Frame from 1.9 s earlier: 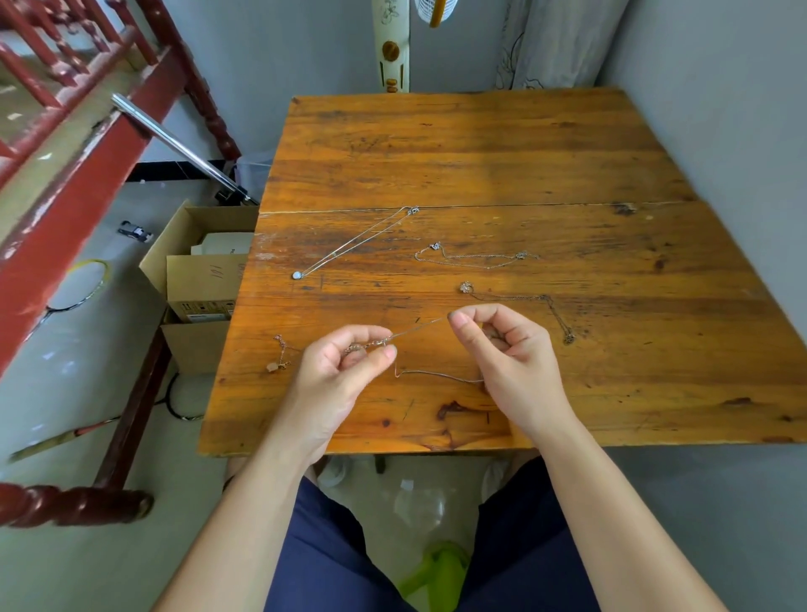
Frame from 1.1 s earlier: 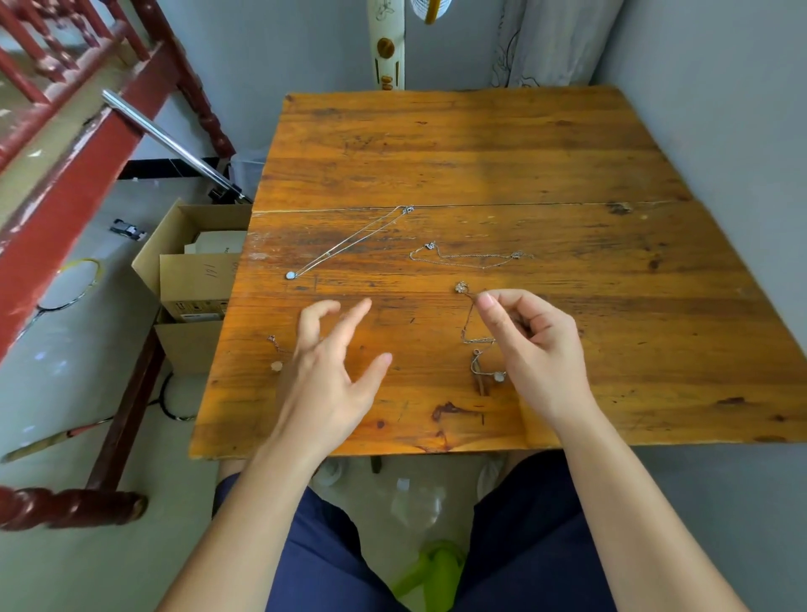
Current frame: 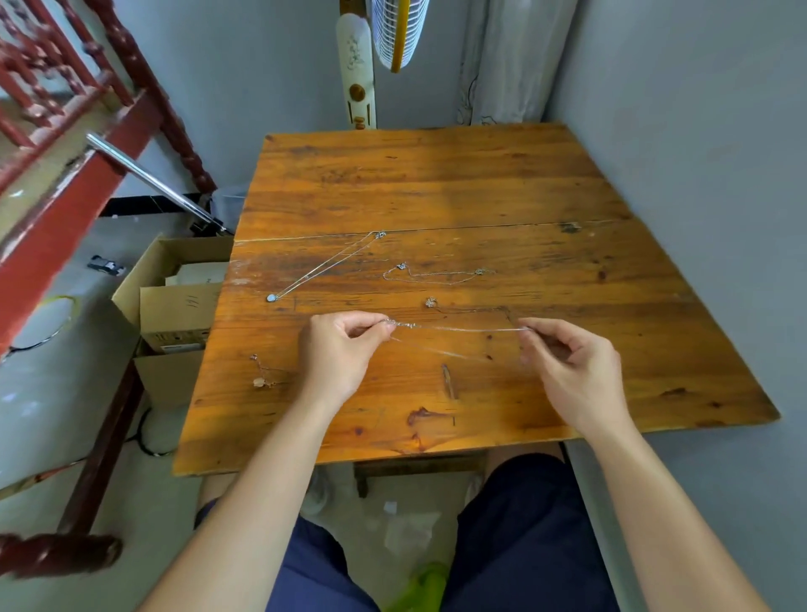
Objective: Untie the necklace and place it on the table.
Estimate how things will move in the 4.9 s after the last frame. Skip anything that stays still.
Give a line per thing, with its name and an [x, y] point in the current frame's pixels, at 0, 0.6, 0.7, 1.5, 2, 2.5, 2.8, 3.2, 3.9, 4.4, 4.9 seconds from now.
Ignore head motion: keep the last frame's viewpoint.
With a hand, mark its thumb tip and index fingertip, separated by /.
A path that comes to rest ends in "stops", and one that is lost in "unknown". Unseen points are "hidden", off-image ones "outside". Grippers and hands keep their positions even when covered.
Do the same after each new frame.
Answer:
silver necklace with round white pendant: [448, 336] [457, 354] [457, 354] [457, 354] [457, 354] [457, 354] [457, 354] [457, 354] [478, 326] [380, 362] [385, 361]
thin necklace with red pendant: [265, 377] [265, 377] [265, 377] [257, 381] [287, 350] [468, 325] [540, 358] [554, 355] [510, 368] [466, 368] [451, 375]
left hand: [390, 323]/[390, 317] [300, 350]/[276, 319] [278, 368]/[251, 346] [244, 361]/[252, 354] [260, 329]/[264, 318] [350, 337]/[342, 324] [436, 363]/[439, 356] [505, 347]/[499, 336] [500, 320]/[501, 322] [348, 361]/[357, 353] [368, 364]/[366, 349]
right hand: [525, 333]/[521, 318] [461, 356]/[464, 329] [411, 364]/[410, 337] [311, 367]/[293, 328] [321, 350]/[313, 353] [586, 299]/[591, 341] [617, 326]/[595, 338] [597, 341]/[576, 367] [598, 340]/[573, 354] [477, 339]/[470, 331] [442, 347]/[439, 336]

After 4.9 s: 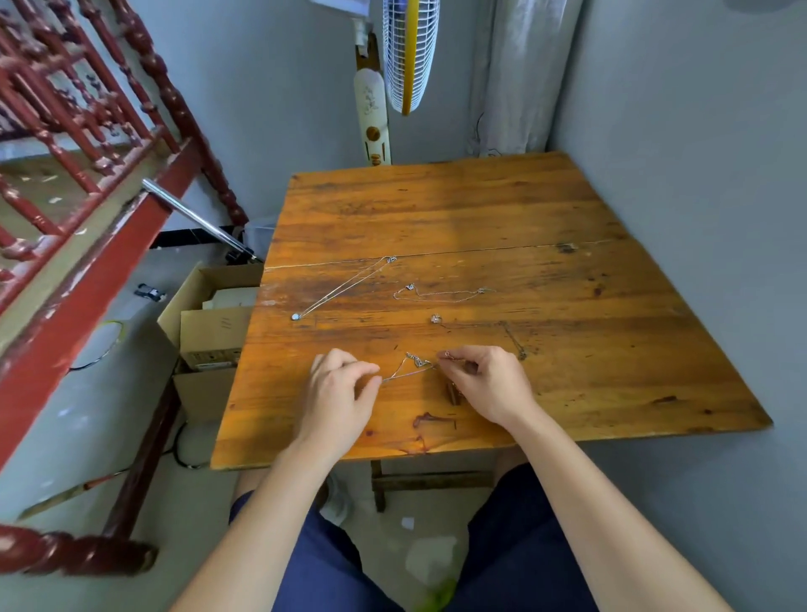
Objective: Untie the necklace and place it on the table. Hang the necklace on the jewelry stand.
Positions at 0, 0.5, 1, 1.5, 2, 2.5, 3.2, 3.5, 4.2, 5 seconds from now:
silver necklace with round white pendant: [396, 374] [415, 364] [396, 370] [400, 375] [365, 372] [351, 374] outside hidden hidden hidden
thin necklace with red pendant: [450, 382] [456, 378] [412, 374] [452, 375] [447, 369] [422, 341] outside outside hidden hidden
left hand: [377, 372]/[375, 360] [409, 365]/[410, 365] [392, 340]/[399, 351] [398, 348]/[409, 363] [317, 305]/[335, 304] [299, 301]/[307, 302] unknown
right hand: [443, 358]/[442, 349] [455, 349]/[450, 342] [419, 370]/[410, 381] [430, 329]/[437, 355] [452, 305]/[429, 315] [410, 297]/[407, 294] outside outside unknown

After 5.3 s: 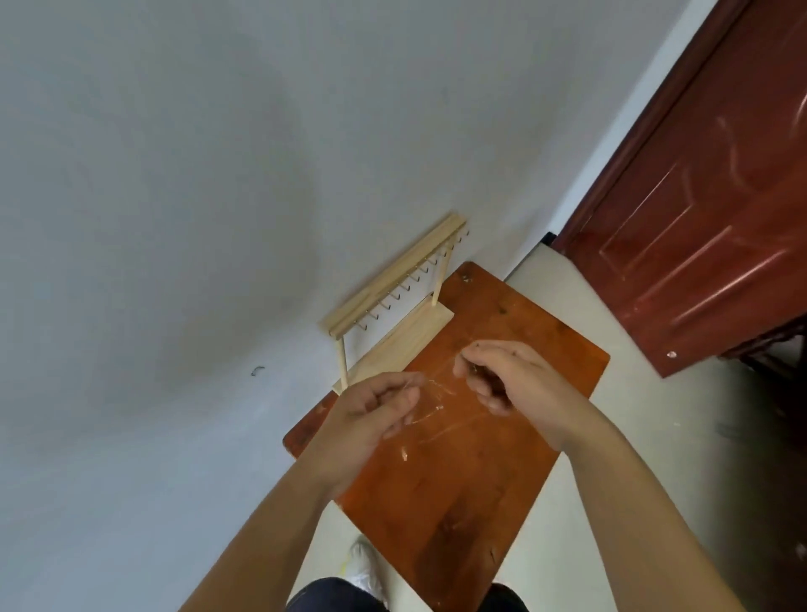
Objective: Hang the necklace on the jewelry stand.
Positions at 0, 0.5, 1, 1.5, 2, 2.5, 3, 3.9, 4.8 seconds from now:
silver necklace with round white pendant: [426, 401] [366, 398] [348, 381] [362, 395] [424, 346] [431, 358] [329, 440] [299, 479] [392, 425]
thin necklace with red pendant: [435, 432] [398, 390] [366, 333] [362, 349] [371, 359] [371, 359] [371, 359] [367, 374] [386, 351]
left hand: [417, 387]/[429, 379] [356, 358]/[369, 363] [335, 365]/[343, 368] [341, 369]/[348, 370] [398, 307]/[411, 315] [393, 317]/[402, 325] [297, 429]/[311, 425] [263, 477]/[274, 469] [361, 367]/[377, 389]
right hand: [465, 348]/[457, 382] [393, 312]/[381, 321] [379, 317]/[377, 313] [377, 338]/[371, 336] [406, 369]/[401, 390] [430, 372]/[421, 375] [380, 429]/[371, 414] [368, 426]/[368, 430] [403, 398]/[419, 428]

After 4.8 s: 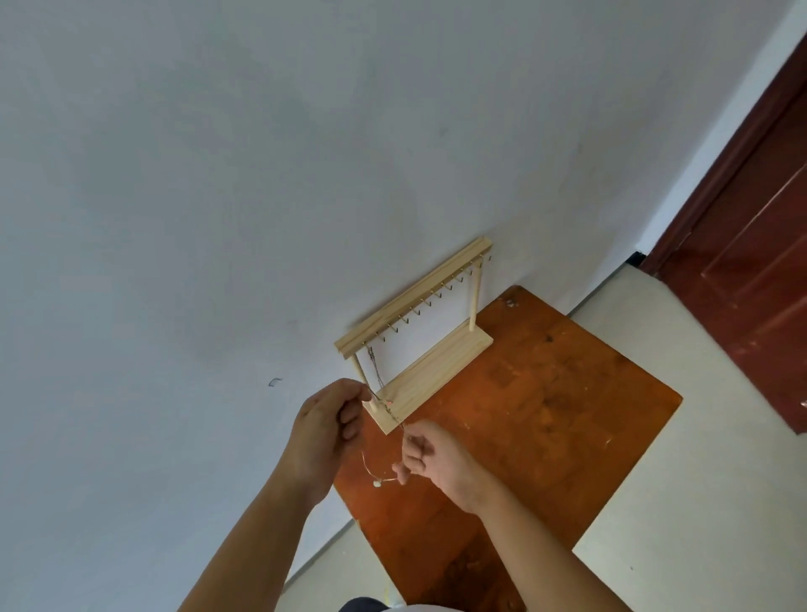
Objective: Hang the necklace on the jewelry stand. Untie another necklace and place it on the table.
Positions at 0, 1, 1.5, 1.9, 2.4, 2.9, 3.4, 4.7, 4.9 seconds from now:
silver necklace with round white pendant: [377, 448] [433, 363] [421, 357] [410, 349] [410, 349] hidden hidden hidden hidden
left hand: [358, 388]/[367, 410] [394, 309]/[395, 310] [391, 315]/[391, 317] [420, 349]/[415, 326] [483, 454]/[485, 437] outside unknown
right hand: [410, 423]/[419, 454] [452, 392]/[449, 407] [450, 386]/[448, 384] [507, 381]/[518, 357] [572, 521]/[593, 511] unknown

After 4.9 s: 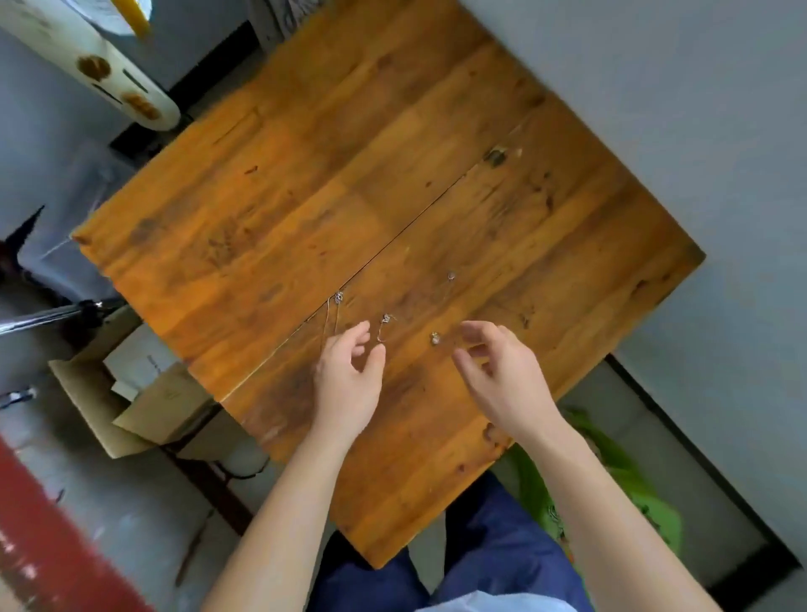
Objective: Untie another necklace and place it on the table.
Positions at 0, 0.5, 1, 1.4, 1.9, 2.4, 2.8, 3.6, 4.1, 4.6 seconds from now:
silver necklace with small ornate pendant: [416, 304] [421, 302] [421, 311] [414, 341] [419, 336] [395, 380] [402, 357] [413, 350] [411, 347] [407, 357]
fine dark necklace with flower pendant: [441, 336] [441, 336] [474, 327] [463, 355] [444, 392] stops
left hand: [377, 341]/[370, 319] [388, 326]/[381, 314] [378, 355]/[379, 353] [377, 401]/[374, 390] [411, 350]/[407, 340] [418, 314]/[422, 318] [409, 301]/[414, 299] [400, 296]/[401, 294] [396, 406]/[390, 401] [374, 373]/[371, 366]
right hand: [457, 346]/[458, 323] [447, 349]/[453, 336] [442, 364]/[444, 354] [434, 408]/[435, 399] [468, 381]/[470, 371] [467, 357]/[471, 348] [458, 337]/[458, 328] [428, 334]/[425, 331] [431, 371]/[432, 361] [418, 344]/[422, 341]

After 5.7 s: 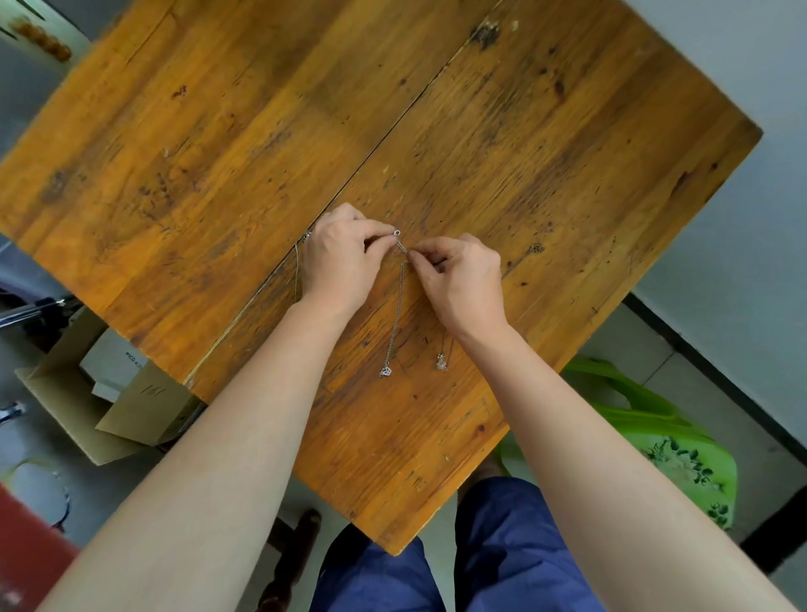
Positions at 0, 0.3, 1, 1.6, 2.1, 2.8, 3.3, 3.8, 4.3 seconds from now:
silver necklace with small ornate pendant: [398, 303] [399, 302] [392, 294] [394, 290] [403, 278] [432, 254] hidden hidden hidden
fine dark necklace with flower pendant: [446, 341] [446, 341] [446, 341] [446, 341] [446, 341] [486, 303] [480, 330] [494, 312] [499, 302]
left hand: [394, 233]/[391, 226] [394, 228]/[397, 230] [378, 207]/[382, 212] [373, 206]/[382, 211] [403, 226]/[410, 228] [441, 285]/[449, 266] [519, 265]/[517, 235] [524, 254]/[528, 252] [484, 247]/[491, 252]
right hand: [414, 252]/[411, 247] [417, 249]/[413, 247] [408, 231]/[399, 230] [402, 237]/[401, 246] [456, 255]/[455, 262] [537, 255]/[535, 251] [552, 250]/[543, 249] [553, 249]/[542, 251] [530, 250]/[496, 254]

